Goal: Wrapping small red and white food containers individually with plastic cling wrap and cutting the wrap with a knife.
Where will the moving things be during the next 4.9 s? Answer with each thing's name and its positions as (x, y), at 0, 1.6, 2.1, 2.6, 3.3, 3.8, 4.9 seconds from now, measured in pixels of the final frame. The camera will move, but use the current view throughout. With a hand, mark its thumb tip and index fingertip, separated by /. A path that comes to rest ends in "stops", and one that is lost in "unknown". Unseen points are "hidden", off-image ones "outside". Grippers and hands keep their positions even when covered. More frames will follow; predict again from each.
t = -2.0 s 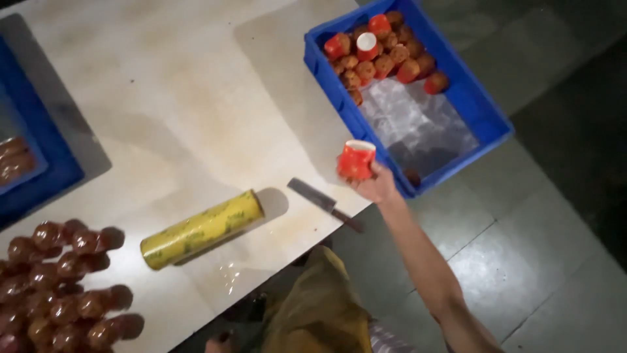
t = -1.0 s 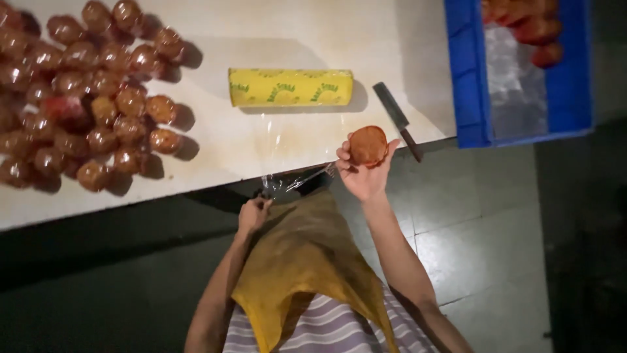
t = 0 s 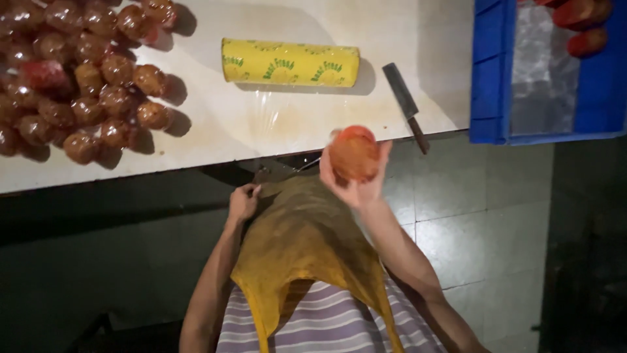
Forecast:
red and white cupcake cup: (354, 154) (305, 134) (308, 135) (312, 136) (302, 142) stops
left hand: (261, 186)/(258, 188) (308, 140)/(316, 126) unknown
right hand: (386, 142)/(334, 138) (327, 146)/(340, 129) unknown

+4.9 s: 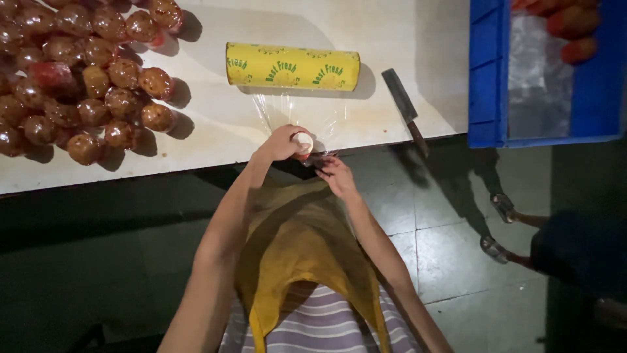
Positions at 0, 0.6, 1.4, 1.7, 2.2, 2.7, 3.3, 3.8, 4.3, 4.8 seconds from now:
right hand: (325, 165)/(323, 156) (328, 151)/(332, 139) (326, 161)/(324, 155) (324, 170)/(320, 171) (332, 168)/(330, 172) (328, 170)/(324, 171) (322, 166)/(321, 172) (329, 179)/(326, 182) (322, 174)/(319, 178) (327, 183)/(322, 184)

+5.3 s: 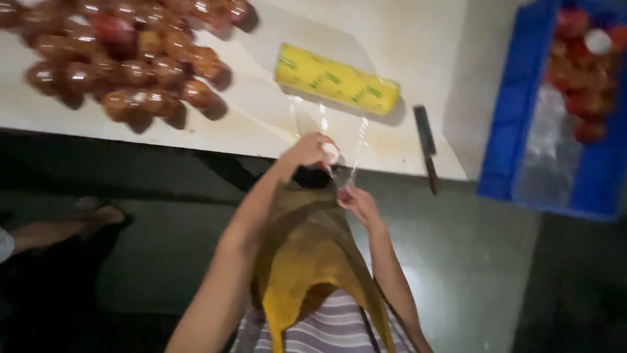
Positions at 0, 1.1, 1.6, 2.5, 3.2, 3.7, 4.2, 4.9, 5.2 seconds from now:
red and white cupcake cup: (329, 154) (336, 142) hidden hidden (306, 143) (295, 145) stops
knife with wooden handle: (426, 147) (426, 147) (426, 147) (426, 147) (424, 137) (361, 113) (281, 119) (408, 151) (399, 151)
left hand: (329, 157)/(336, 150) (343, 161)/(348, 133) (330, 157)/(341, 136) (319, 151)/(323, 140) (306, 153)/(314, 131) (274, 126)/(276, 115) (264, 136)/(260, 104) (267, 139)/(262, 104) (261, 146)/(266, 114)

